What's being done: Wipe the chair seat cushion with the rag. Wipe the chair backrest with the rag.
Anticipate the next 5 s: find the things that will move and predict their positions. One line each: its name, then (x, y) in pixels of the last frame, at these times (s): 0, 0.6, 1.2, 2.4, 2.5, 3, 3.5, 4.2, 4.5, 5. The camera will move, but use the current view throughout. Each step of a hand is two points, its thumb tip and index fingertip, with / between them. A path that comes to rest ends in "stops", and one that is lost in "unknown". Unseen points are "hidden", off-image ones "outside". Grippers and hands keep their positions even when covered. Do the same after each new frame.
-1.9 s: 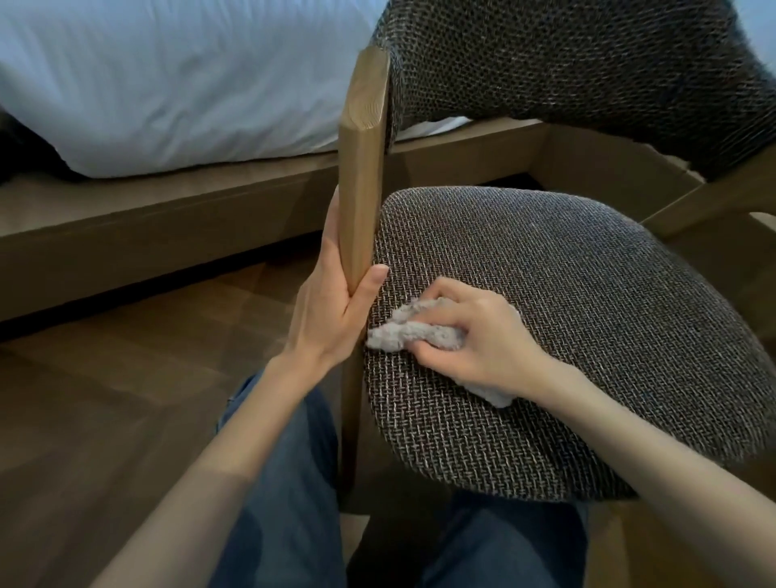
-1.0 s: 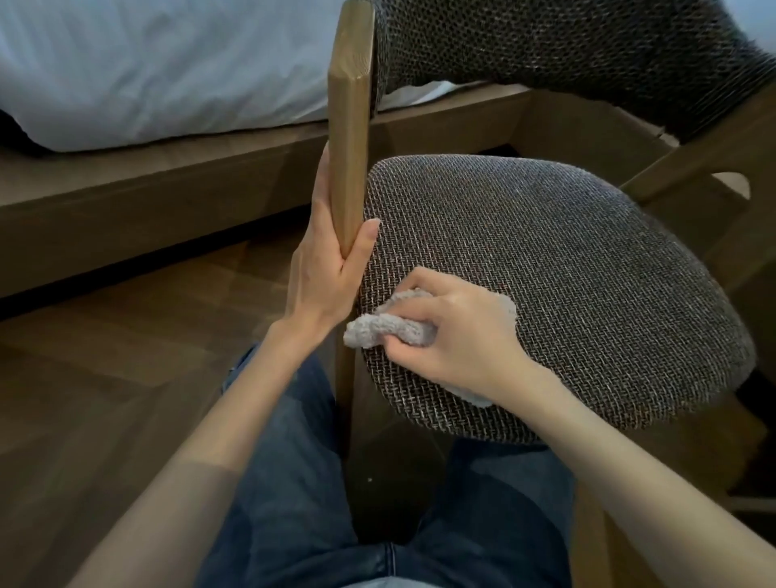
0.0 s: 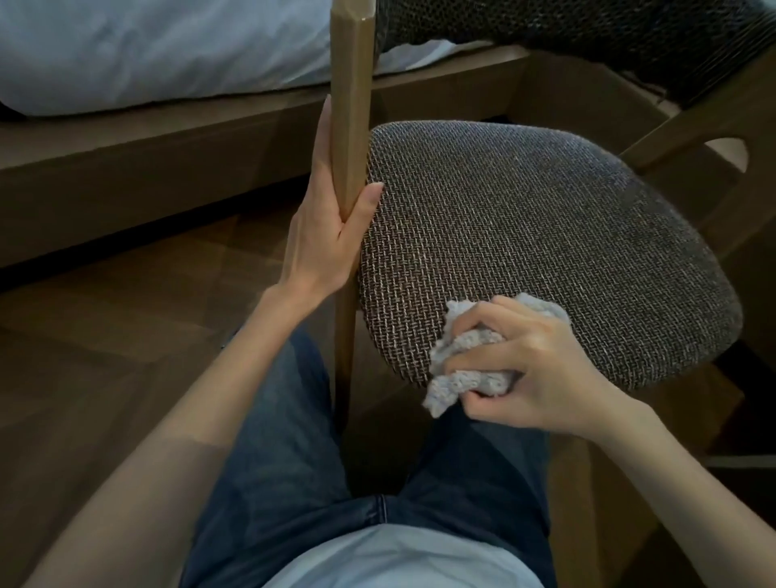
light grey fluffy rag: (483, 352) (426, 205) (471, 142) (545, 274) (577, 260) (583, 211) outside outside outside outside
left hand: (375, 178)/(315, 118) (375, 179)/(321, 111) (371, 184)/(320, 117) (470, 246)/(486, 204) (488, 237)/(489, 198) (508, 190)/(502, 177) outside outside outside outside
right hand: (457, 386)/(436, 371) (380, 185)/(389, 187) (452, 116)/(457, 125) (525, 257)/(526, 256) (561, 238)/(564, 243) (583, 171)/(582, 192) outside unknown

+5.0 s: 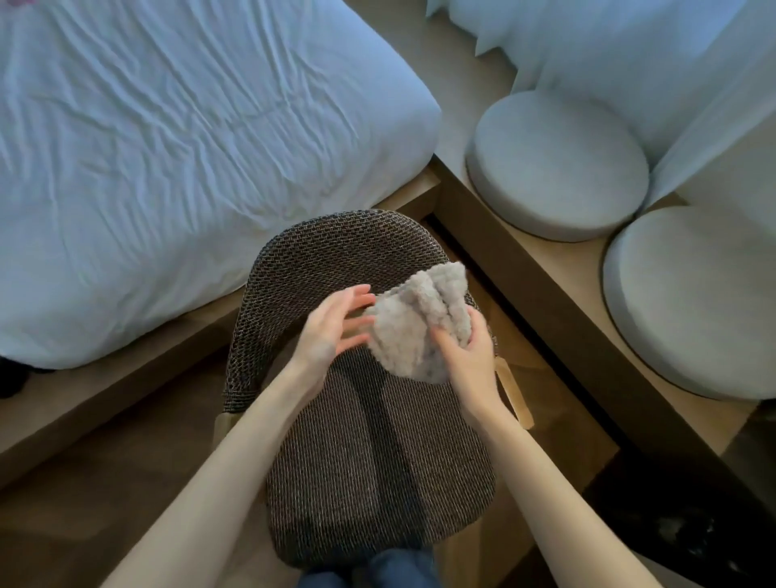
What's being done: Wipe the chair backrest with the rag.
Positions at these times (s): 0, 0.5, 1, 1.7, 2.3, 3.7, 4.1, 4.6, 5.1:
light grey fluffy rag: (420, 323) (362, 235) (363, 243) (319, 247) (322, 298) (295, 261) (308, 341) (280, 293) (277, 327)
left hand: (351, 290)/(372, 286) (287, 286)/(253, 247) (281, 295)/(248, 260) (277, 299)/(248, 265) (276, 299)/(246, 265) (265, 297)/(246, 267) (253, 305)/(243, 277) (237, 331)/(237, 307) (235, 339)/(244, 321)
right hand: (432, 319)/(443, 300) (345, 240)/(354, 219) (355, 256)/(362, 236) (320, 259)/(327, 239) (327, 300)/(337, 289) (288, 266)/(304, 252) (307, 339)/(318, 331) (272, 304)/(291, 287) (273, 331)/(291, 308)

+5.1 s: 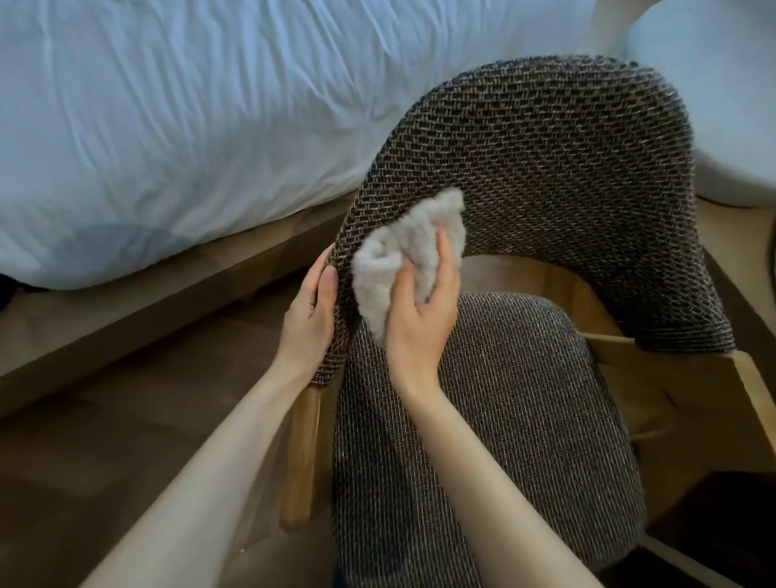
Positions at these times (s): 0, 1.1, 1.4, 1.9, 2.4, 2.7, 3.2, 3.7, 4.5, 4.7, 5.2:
light grey fluffy rag: (407, 255) (366, 342) (365, 358) (353, 408) (353, 400) (359, 387) (345, 437) (352, 452) (353, 422) (420, 350) (610, 90)
left hand: (333, 266)/(339, 242) (325, 285)/(330, 260) (322, 306)/(326, 276) (320, 362)/(305, 323) (303, 359)/(304, 325) (300, 360)/(306, 325) (300, 360)/(305, 328) (302, 359)/(305, 326) (307, 354)/(306, 322) (332, 313)/(327, 268) (512, 115)/(518, 42)
right hand: (402, 259)/(433, 224) (355, 348)/(375, 308) (368, 350)/(374, 311) (348, 422)/(345, 399) (357, 381)/(337, 375) (343, 390)/(348, 368) (329, 433)/(330, 404) (335, 440)/(333, 424) (355, 388)/(344, 377) (432, 336)/(426, 314) (576, 98)/(612, 60)

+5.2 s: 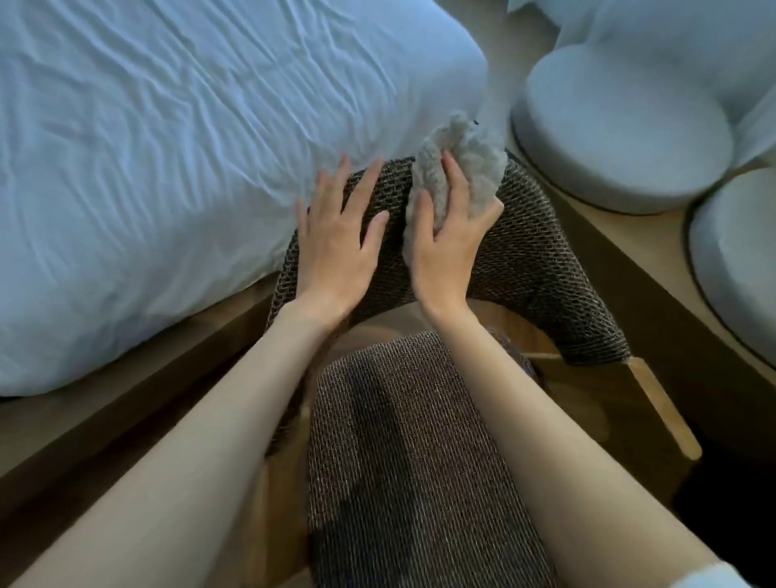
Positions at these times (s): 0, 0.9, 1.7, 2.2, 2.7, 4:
light grey fluffy rag: (451, 182) (441, 235) (459, 237) (449, 191) (510, 188) (537, 253)
left hand: (383, 209)/(375, 157) (376, 207)/(366, 164) (376, 206)/(366, 164) (375, 206)/(367, 163) (415, 202)/(427, 160) (435, 192)/(453, 147)
right hand: (425, 192)/(449, 160) (424, 246)/(453, 231) (449, 229)/(466, 219) (442, 215)/(466, 178) (509, 200)/(527, 153) (520, 261)/(523, 245)

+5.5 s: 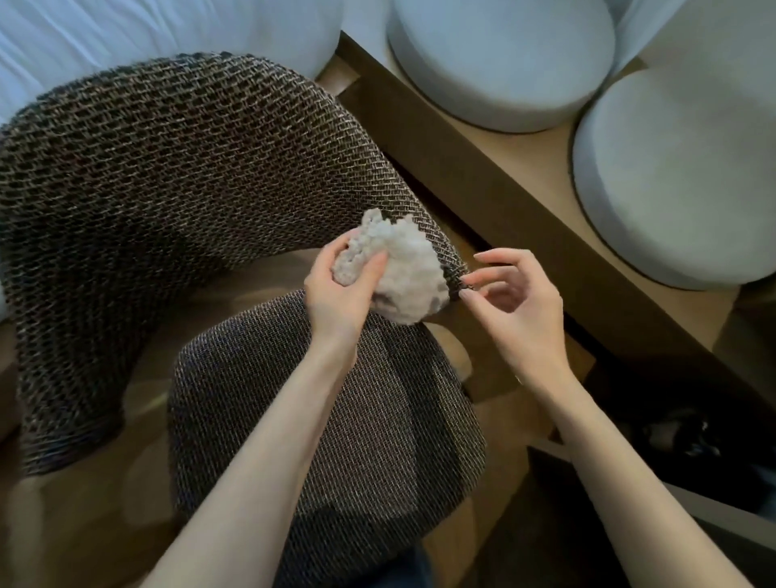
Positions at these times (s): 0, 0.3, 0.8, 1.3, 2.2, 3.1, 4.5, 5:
light grey fluffy rag: (395, 267) (399, 250) (402, 273) (437, 329) (472, 364) (450, 330) hidden outside
left hand: (383, 254)/(357, 230) (421, 244)/(375, 219) (417, 266)/(388, 259) (438, 323)/(413, 306) (471, 358)/(457, 343) (456, 330)/(442, 316) unknown
right hand: (458, 293)/(475, 262) (481, 276)/(461, 265) (483, 275)/(461, 267) (494, 280)/(468, 279) (504, 303)/(472, 308) (505, 304)/(473, 306) unknown

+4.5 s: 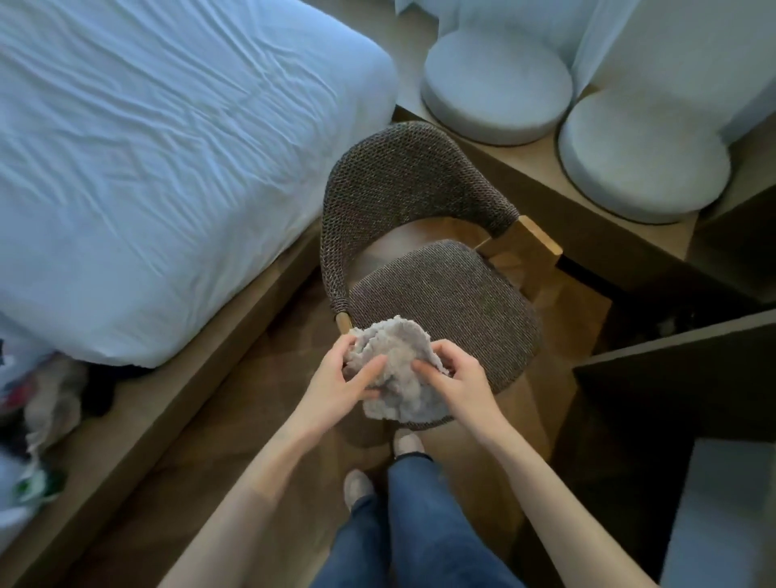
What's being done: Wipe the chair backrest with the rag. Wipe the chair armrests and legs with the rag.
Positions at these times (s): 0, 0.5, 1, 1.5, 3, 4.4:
light grey fluffy rag: (396, 369) (359, 332) (355, 341) (302, 397) (350, 383) (384, 337)
left hand: (387, 357)/(383, 341) (345, 301)/(332, 306) (314, 282)/(324, 279) (291, 298)/(313, 283) (349, 387)/(372, 359) (379, 322)/(379, 307)
right hand: (412, 363)/(412, 364) (390, 314)/(385, 314) (353, 326)/(357, 345) (329, 339)/(345, 341) (362, 379)/(361, 376) (386, 335)/(405, 331)

